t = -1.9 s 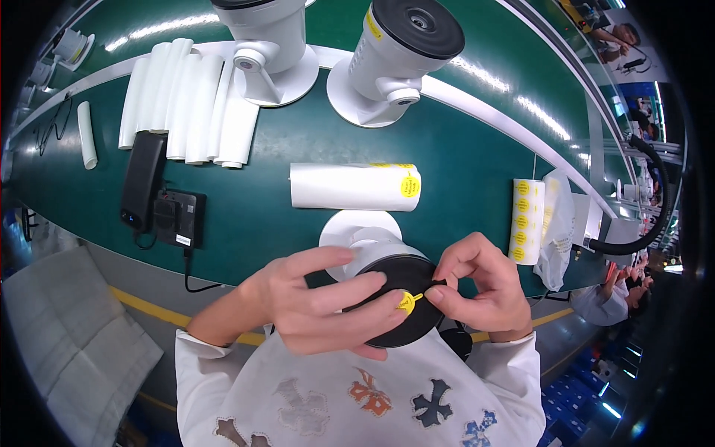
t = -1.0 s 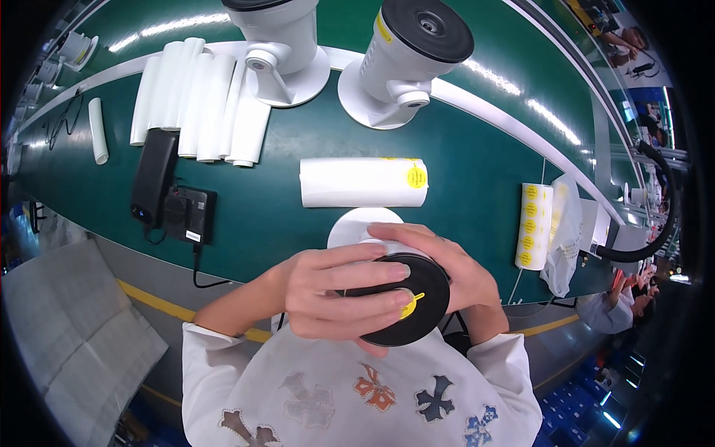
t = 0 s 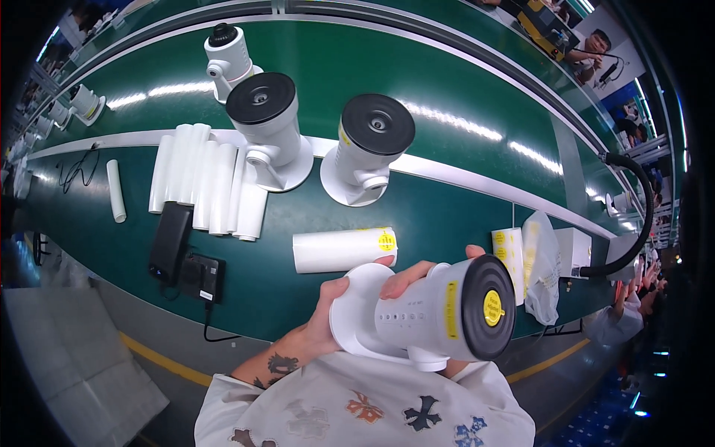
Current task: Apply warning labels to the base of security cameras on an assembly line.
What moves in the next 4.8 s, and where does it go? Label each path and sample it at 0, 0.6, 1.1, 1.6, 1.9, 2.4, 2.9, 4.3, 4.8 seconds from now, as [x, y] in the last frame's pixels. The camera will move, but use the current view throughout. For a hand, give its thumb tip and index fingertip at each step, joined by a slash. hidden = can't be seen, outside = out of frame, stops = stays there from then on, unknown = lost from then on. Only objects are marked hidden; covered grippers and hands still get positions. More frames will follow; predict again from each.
white security camera with black cap: [425, 313] [406, 304] [498, 156] [358, 60] stops
white security camera with black cap: [366, 148] [366, 148] [366, 148] [366, 148] [366, 148] [366, 148] [387, 158] [415, 270] [417, 266]
white roll of round yellow labels: [344, 250] [344, 250] [344, 250] [344, 246] [344, 255] [315, 261] [304, 274] stops
round yellow warning label: [387, 241] [387, 241] [387, 241] [386, 237] [392, 256] [386, 241] [462, 260] [431, 282] [431, 281]
left hand: [343, 271]/[388, 262] [382, 273]/[385, 255] [369, 205]/[316, 145] [369, 240]/[359, 214] [372, 264]/[372, 248] [337, 260]/[328, 239] [407, 191]/[367, 106] [403, 323]/[417, 289] [401, 320]/[423, 289]
right hand: [466, 272]/[414, 284] [407, 333]/[419, 275] [517, 146]/[527, 120] [506, 114]/[512, 111] [406, 260]/[398, 243] [402, 257]/[406, 249] [472, 269]/[482, 265] [448, 275]/[457, 277] [449, 272]/[456, 276]

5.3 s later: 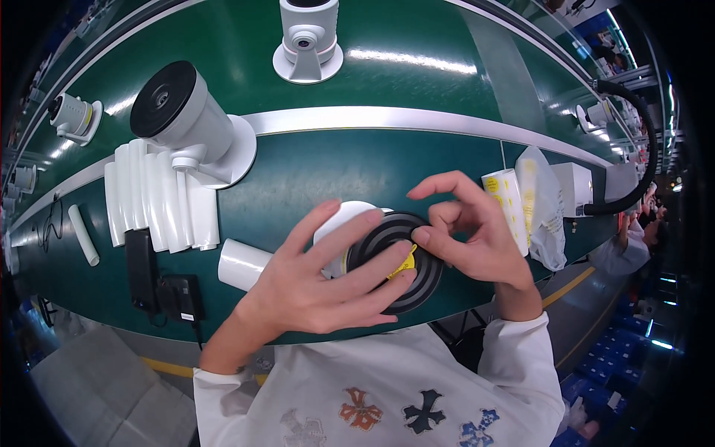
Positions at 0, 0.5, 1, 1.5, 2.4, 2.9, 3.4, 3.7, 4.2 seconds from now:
white security camera with black cap: [380, 255] [379, 256] [388, 240] [412, 253] [394, 261] [404, 39] [354, 17] stops
white roll of round yellow labels: [266, 272] [266, 272] [266, 272] [266, 272] [266, 272] [266, 272] [285, 278] [308, 258] [333, 258]
round yellow warning label: [402, 260] [400, 259] [402, 237] [525, 209] hidden hidden hidden hidden hidden
left hand: [385, 308]/[400, 276] [379, 290]/[399, 271] [383, 301]/[387, 253] [278, 221]/[364, 194] [315, 254]/[319, 176] [218, 223]/[210, 207] [284, 273]/[270, 244] [293, 251]/[276, 229] [314, 269]/[309, 245]
right hand: [415, 237]/[415, 197] [414, 236]/[404, 202] [403, 298]/[375, 205] [510, 314]/[463, 137] [404, 274]/[374, 202] [368, 13]/[392, 0] [380, 89]/[396, 56] [342, 278]/[330, 224] [358, 263]/[341, 238]

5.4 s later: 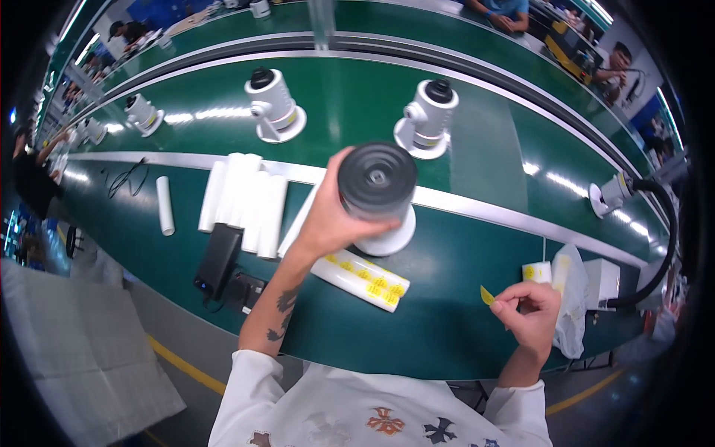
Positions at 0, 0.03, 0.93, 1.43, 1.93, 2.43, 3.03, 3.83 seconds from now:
white security camera with black cap: [378, 199] [390, 209] [447, 283] [446, 288] stops
round yellow warning label: [487, 296] [491, 296] [462, 302] [461, 295] stops
left hand: [395, 222]/[359, 148] [407, 241]/[376, 157] [434, 338]/[449, 266] [433, 332]/[445, 299] [433, 330]/[447, 297] [434, 334]/[451, 304] [443, 331]/[465, 303] [446, 321]/[456, 295]
right hand: [489, 303]/[497, 300] [495, 303]/[503, 300] [475, 303]/[477, 303] [474, 290]/[479, 293] [476, 289]/[481, 291] [476, 291]/[484, 294] [482, 277]/[480, 248] [478, 289]/[476, 255]

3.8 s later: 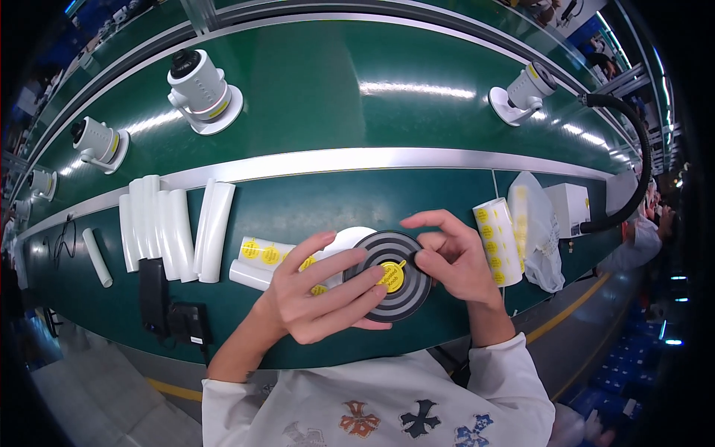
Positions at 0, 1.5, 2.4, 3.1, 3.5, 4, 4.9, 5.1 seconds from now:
white security camera with black cap: [378, 272] [378, 344] [349, 226] [239, 79] stops
white security camera with black cap: [523, 93] [523, 93] [523, 93] [523, 93] [474, 76] [464, 215] [338, 334] [338, 334]
white roll of round yellow labels: [281, 268] [281, 268] [281, 268] [294, 269] [310, 270] [290, 209] [358, 245] [353, 247]
round yellow warning label: [390, 276] [362, 322] hidden hidden hidden hidden hidden hidden
left hand: [383, 312]/[382, 285] [310, 393]/[352, 328] [272, 279]/[279, 196] [280, 264]/[254, 237] [283, 263]/[266, 238] [267, 243]/[252, 220] [356, 276]/[360, 245] [354, 272]/[359, 247]
right hand: [414, 265]/[405, 222] [406, 310]/[366, 324] [425, 217]/[388, 156] [307, 49]/[354, 21] [470, 99]/[484, 106] [466, 251]/[496, 212] [380, 272]/[376, 251] [376, 269]/[373, 252]

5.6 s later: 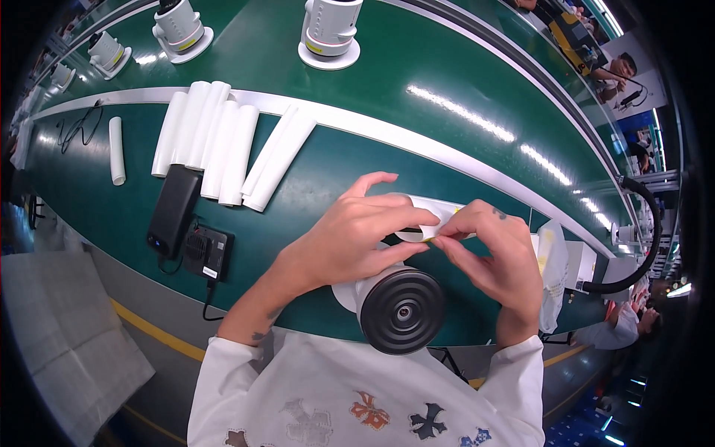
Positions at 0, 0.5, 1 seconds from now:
white roll of round yellow labels: [425, 219] [390, 197] [381, 192]
round yellow warning label: [430, 239] [429, 315] [411, 316]
left hand: [418, 248]/[433, 224] [383, 251]/[382, 190] [362, 310]/[369, 287]
right hand: [441, 242]/[454, 231] [452, 318]/[460, 310] [434, 316]/[444, 315]

